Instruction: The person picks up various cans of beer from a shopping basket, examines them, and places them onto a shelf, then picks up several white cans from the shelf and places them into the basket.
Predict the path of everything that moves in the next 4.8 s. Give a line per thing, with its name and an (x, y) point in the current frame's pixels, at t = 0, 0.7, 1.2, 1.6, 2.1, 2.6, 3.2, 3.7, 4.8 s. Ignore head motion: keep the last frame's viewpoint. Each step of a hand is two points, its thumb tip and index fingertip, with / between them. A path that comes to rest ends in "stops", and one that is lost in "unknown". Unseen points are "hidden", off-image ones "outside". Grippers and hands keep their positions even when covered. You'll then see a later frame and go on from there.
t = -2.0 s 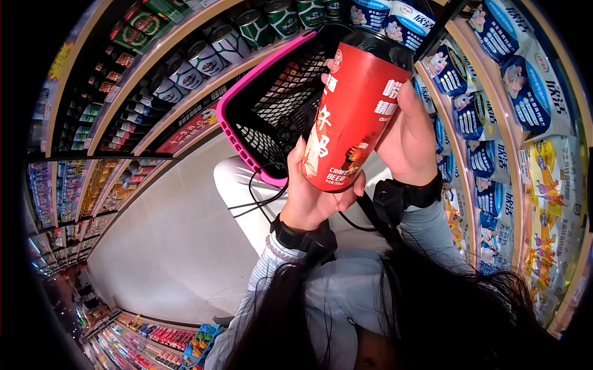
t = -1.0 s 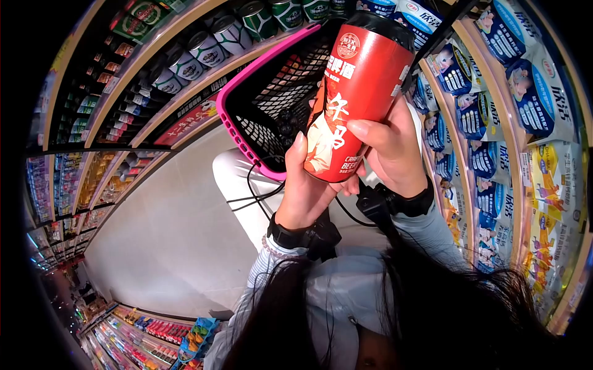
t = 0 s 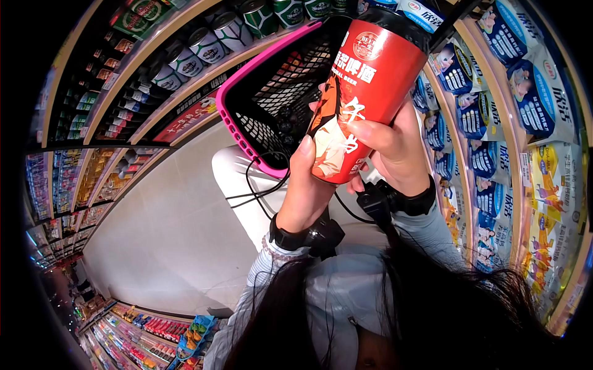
red craft beer can with horse picture: (366, 94) (360, 95) (362, 95) (363, 93) (363, 92) (361, 87) (357, 53) hidden hidden
left hand: (289, 129)/(352, 130) (320, 141)/(335, 122) (329, 144)/(331, 126) (345, 151)/(325, 127) (357, 151)/(317, 123) (352, 148)/(317, 118) (273, 97)/(337, 93) unknown
right hand: (355, 124)/(350, 79) (351, 119)/(355, 73) (359, 114)/(357, 71) (348, 127)/(354, 76) (348, 122)/(358, 74) (380, 105)/(365, 65) (386, 54)/(358, 19) unknown

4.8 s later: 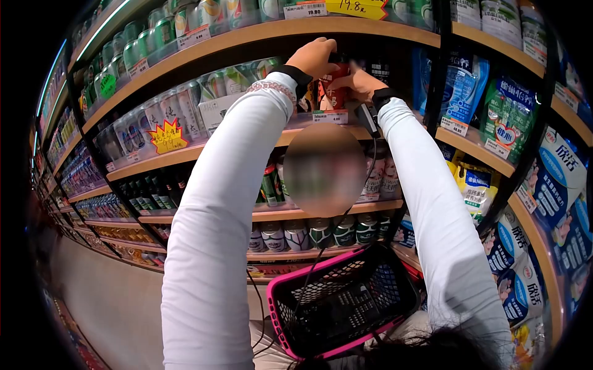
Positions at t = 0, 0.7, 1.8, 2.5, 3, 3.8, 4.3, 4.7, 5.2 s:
red craft beer can with horse picture: (334, 85) (328, 83) (325, 77) (326, 75) (327, 78) hidden hidden hidden hidden
left hand: (336, 66)/(332, 51) (322, 72)/(328, 51) (314, 65)/(319, 62) (320, 70)/(331, 54) (315, 77)/(317, 58) (311, 214)/(308, 200) (319, 316)/(314, 313) (314, 317)/(307, 314) (308, 314)/(305, 312)
right hand: (328, 86)/(330, 65) (330, 96)/(331, 76) (331, 107)/(326, 103) (321, 100)/(319, 102) (319, 102)/(322, 102) (375, 184)/(367, 175) (342, 302)/(340, 304) (311, 305)/(316, 308) (310, 307)/(313, 307)

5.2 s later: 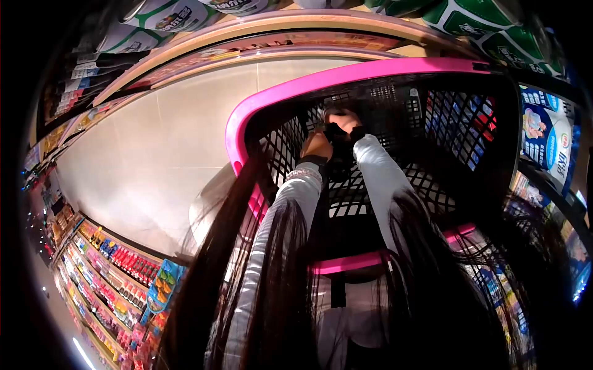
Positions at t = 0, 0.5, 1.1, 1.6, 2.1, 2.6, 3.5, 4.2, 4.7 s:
light brown beer can with ox picture: (335, 120) (393, 178) outside outside outside outside outside outside outside
left hand: (324, 142)/(318, 133) (364, 177)/(363, 133) (372, 356)/outside outside outside outside outside outside outside
right hand: (327, 118)/(331, 114) (407, 193)/(400, 173) outside outside outside outside unknown

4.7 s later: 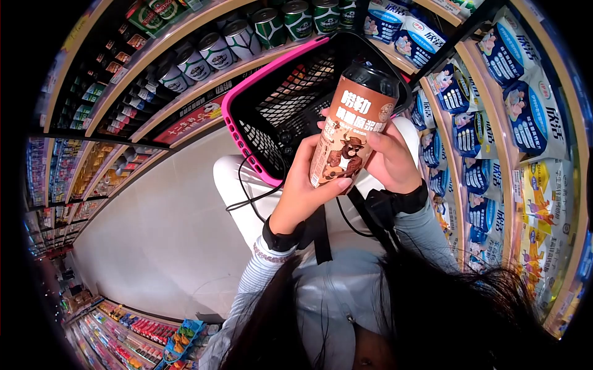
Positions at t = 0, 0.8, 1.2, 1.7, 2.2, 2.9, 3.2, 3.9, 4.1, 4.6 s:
light brown beer can with ox picture: (354, 127) (368, 75) hidden hidden hidden hidden hidden hidden hidden hidden
left hand: (350, 180)/(331, 137) (348, 127)/(328, 71) unknown
right hand: (369, 130)/(345, 99) (356, 106)/(357, 61) unknown

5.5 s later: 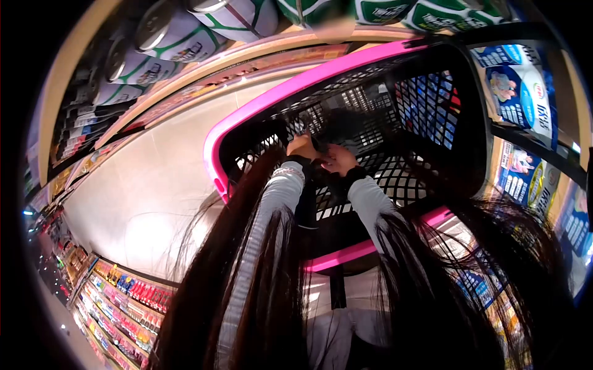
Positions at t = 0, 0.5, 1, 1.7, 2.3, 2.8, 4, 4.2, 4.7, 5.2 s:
lime green beer can with black lid: (321, 153) (355, 227) outside outside hidden hidden hidden hidden hidden hidden
left hand: (318, 155)/(308, 135) (347, 275)/(324, 240) outside outside unknown
right hand: (328, 148)/(324, 145) (401, 198)/(374, 197) (413, 365)/(381, 366) outside unknown

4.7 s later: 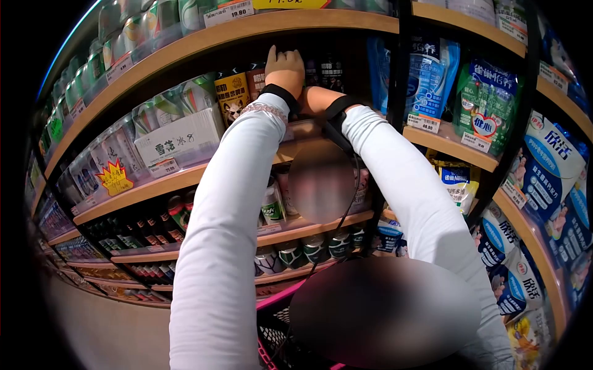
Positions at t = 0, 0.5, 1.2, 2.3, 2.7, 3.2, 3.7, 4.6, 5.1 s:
lime green beer can with black lid: (300, 87) (288, 94) hidden hidden hidden hidden hidden hidden hidden
dark brown beer can with cartoon animal: hidden hidden hidden (306, 342) (315, 319) (332, 352) outside (358, 103) (312, 70)
left hand: (296, 67)/(296, 53) (311, 310)/(308, 294) (296, 329)/(294, 326) (306, 337)/(294, 329) (311, 321)/(301, 315) (322, 346)/(314, 338) outside/(315, 350) (370, 148)/(364, 49) (311, 78)/(308, 36)
right hand: (296, 109)/(297, 104) (355, 252)/(349, 253) (321, 326)/(320, 329) (315, 332)/(318, 336) (336, 315)/(329, 318) (361, 349)/(340, 348) outside (329, 152)/(351, 116) (303, 107)/(315, 81)

